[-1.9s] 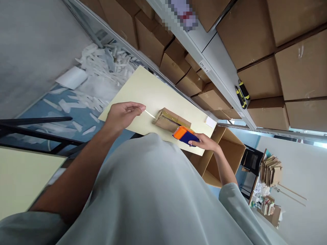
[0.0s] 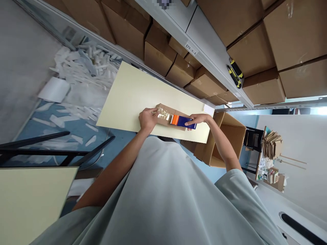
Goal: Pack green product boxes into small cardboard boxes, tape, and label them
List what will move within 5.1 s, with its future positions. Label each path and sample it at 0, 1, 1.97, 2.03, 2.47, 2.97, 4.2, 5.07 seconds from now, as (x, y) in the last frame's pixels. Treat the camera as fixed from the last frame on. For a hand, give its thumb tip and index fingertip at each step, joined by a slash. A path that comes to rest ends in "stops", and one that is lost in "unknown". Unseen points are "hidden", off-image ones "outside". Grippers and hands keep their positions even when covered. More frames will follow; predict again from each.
orange and blue tape dispenser: (183, 122) (210, 130) (190, 122) (191, 121) (210, 77) (213, 44) (213, 49) (213, 49)
small flat cardboard box: (170, 116) (170, 116) (170, 116) (170, 116) (170, 116) (170, 116) (168, 114) (177, 112)
left hand: (159, 111)/(159, 110) (170, 112)/(167, 110) (151, 103)/(150, 104) (150, 103)/(149, 102) (208, 91)/(213, 84) (206, 74)/(212, 62) (155, 109)/(152, 105) (164, 120)/(159, 108)
right hand: (185, 128)/(188, 129) (216, 133)/(215, 135) (188, 125)/(189, 125) (189, 123)/(190, 124) (210, 87)/(211, 83) (216, 52)/(217, 49) unknown

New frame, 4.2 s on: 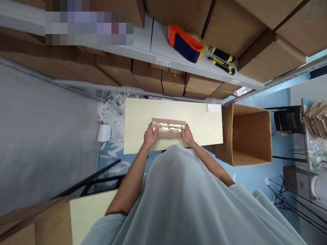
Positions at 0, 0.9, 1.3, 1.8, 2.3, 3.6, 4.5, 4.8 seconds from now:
small flat cardboard box: (169, 128) (179, 122) stops
white adhesive label: hidden hidden hidden (213, 108) (213, 108) (235, 117) (184, 122) (178, 113)
left hand: (158, 126)/(156, 123) (171, 133)/(164, 123) (173, 127)/(167, 121) (201, 119)/(202, 115) (202, 118)/(202, 116) (222, 114)/(217, 113) (173, 120)/(174, 122) (170, 130)/(171, 131)

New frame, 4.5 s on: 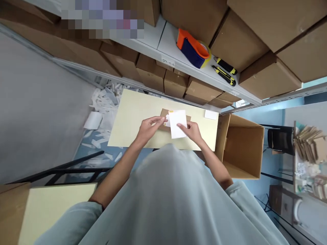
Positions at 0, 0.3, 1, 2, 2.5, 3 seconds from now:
white adhesive label: (178, 124) (173, 114) (164, 128) (172, 129) (178, 123) (169, 134)
white label backing paper: hidden hidden hidden (162, 127) (65, 108) hidden
left hand: (166, 120)/(168, 122) (161, 129)/(162, 131) (156, 131)/(158, 132) (153, 132)/(153, 133) (64, 121)/(65, 121) unknown
right hand: (176, 124)/(181, 131) (169, 114)/(175, 124) (160, 121)/(166, 123) (183, 130)/(183, 131) (184, 129)/(185, 131) (174, 140)/(176, 143)

